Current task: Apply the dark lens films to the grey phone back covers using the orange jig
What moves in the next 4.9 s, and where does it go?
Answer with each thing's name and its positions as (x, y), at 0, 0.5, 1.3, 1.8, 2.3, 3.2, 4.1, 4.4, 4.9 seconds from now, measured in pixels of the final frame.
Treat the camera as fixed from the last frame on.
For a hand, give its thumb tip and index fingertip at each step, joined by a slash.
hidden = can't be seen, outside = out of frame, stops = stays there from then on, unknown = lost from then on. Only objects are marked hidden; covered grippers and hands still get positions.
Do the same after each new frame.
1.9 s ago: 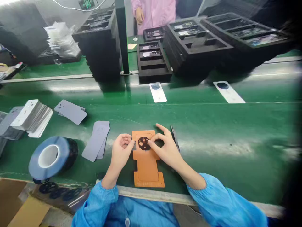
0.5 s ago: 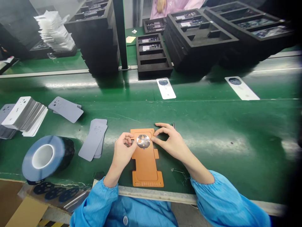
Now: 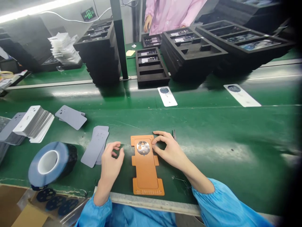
grey phone back cover: (95, 148) (97, 146) (135, 162) (145, 164) (143, 160) (145, 160) (139, 164) (134, 163) (138, 106)
round dark lens film: (143, 148) (143, 148) (143, 148) hidden hidden hidden hidden (136, 145) (139, 97)
left hand: (122, 149)/(121, 144) (96, 153)/(86, 145) (129, 164)/(129, 159) (141, 172)/(132, 152) (140, 172)/(132, 152) (138, 172)/(133, 153) (122, 168)/(120, 152) (116, 165)/(115, 152) (75, 197)/(80, 182)
right hand: (154, 146)/(154, 145) (154, 143)/(153, 142) (150, 152)/(147, 135) (153, 152)/(146, 141) (144, 161)/(141, 144) (132, 174)/(136, 148) (139, 192)/(135, 168) (136, 180)/(135, 163) (136, 115)/(137, 109)

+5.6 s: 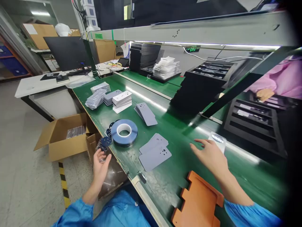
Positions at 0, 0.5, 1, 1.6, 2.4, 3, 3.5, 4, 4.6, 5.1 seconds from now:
round dark lens film: hidden (110, 154) (125, 165) (159, 177) (205, 194) stops
left hand: (108, 154)/(99, 149) (111, 161)/(108, 161) (124, 167)/(125, 161) (117, 158)/(114, 152) (198, 185)/(193, 180) (198, 188)/(193, 183) (199, 188)/(194, 184) (198, 188)/(193, 184) (184, 173)/(183, 170) (161, 155)/(155, 151)
right hand: (191, 144)/(194, 142) (147, 168)/(143, 163) (130, 172)/(126, 159) (152, 173)/(149, 177) (216, 202)/(212, 195) (217, 202)/(214, 194) (217, 202)/(216, 194) (220, 203)/(220, 197) (225, 212)/(220, 198) (225, 208)/(219, 199)

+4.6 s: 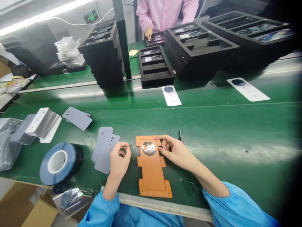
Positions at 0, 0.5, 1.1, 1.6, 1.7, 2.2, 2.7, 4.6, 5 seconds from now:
grey phone back cover: (107, 153) (109, 154) (151, 162) (150, 164) (150, 163) (149, 161) (152, 160) (147, 98) (154, 97)
round dark lens film: (168, 90) (168, 90) (168, 90) (168, 90) (168, 90) (168, 90) (168, 90) (146, 91) (153, 91)
round dark lens film: (149, 148) (149, 148) hidden hidden hidden hidden hidden (146, 91) (153, 91)
round dark lens film: hidden hidden hidden hidden hidden hidden hidden (70, 198) (73, 191)
left hand: (128, 148)/(128, 146) (104, 152)/(101, 152) (147, 163)/(145, 161) (145, 173)/(142, 154) (146, 173)/(142, 154) (142, 173)/(140, 152) (143, 172)/(139, 153) (74, 200)/(66, 191) (75, 195)/(79, 186)
right hand: (161, 148)/(156, 141) (159, 146)/(156, 141) (159, 158)/(154, 135) (160, 155)/(150, 140) (159, 156)/(151, 140) (137, 171)/(141, 147) (140, 175)/(144, 150) (141, 105)/(144, 102) (123, 124)/(125, 120)

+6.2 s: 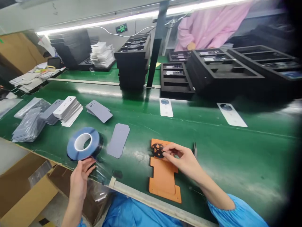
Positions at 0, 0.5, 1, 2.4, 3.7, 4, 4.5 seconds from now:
round dark lens film: (158, 150) (164, 151) (165, 152) stops
blue roll of lens film strip: (84, 144) (81, 124) (88, 128) stops
left hand: (81, 158)/(90, 159) (93, 148)/(89, 151) (107, 178)/(103, 176) (159, 151)/(154, 151) stops
right hand: (162, 153)/(163, 153) (170, 154)/(169, 149) (171, 155)/(169, 149) (174, 151)/(172, 148) (171, 146)/(173, 146) (171, 150)/(173, 147) (173, 153)/(173, 149)

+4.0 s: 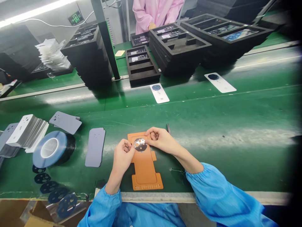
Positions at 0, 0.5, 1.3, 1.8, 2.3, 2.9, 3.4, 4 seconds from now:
grey phone back cover: (95, 148) (95, 148) (91, 150) (138, 157) (143, 160) (143, 157) (144, 157) (149, 158)
left hand: (134, 148)/(130, 148) (134, 148)/(131, 148) (87, 153)/(84, 154) (135, 164)/(128, 153) (137, 170)/(128, 150) (136, 171)/(128, 152) (135, 170)/(127, 151) (136, 172)/(130, 153)
right hand: (144, 141)/(146, 137) (147, 143)/(146, 139) (149, 141)/(146, 138) (144, 150)/(142, 127) (151, 152)/(140, 138) (133, 184)/(133, 154) (129, 166)/(132, 142) (148, 181)/(142, 160)

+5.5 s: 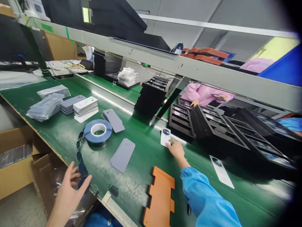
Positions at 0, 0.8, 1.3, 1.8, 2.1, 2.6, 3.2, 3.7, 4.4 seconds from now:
grey phone back cover: (166, 137) (171, 142) stops
round dark lens film: (166, 132) (173, 136) stops
round dark lens film: hidden (107, 173) (103, 187) (145, 199) (159, 185) (166, 183) stops
left hand: (89, 174)/(73, 161) (106, 178)/(107, 166) (104, 173)/(102, 165) (108, 177)/(99, 163) (145, 186)/(142, 178) (161, 178)/(156, 174) (160, 180)/(156, 179) stops
right hand: (168, 143)/(169, 141) (111, 176)/(108, 171) (110, 189)/(104, 180) (136, 198)/(135, 202) (164, 190)/(163, 192) (171, 188)/(170, 182) (171, 188)/(170, 182) (173, 186)/(174, 184) (172, 184)/(173, 185)

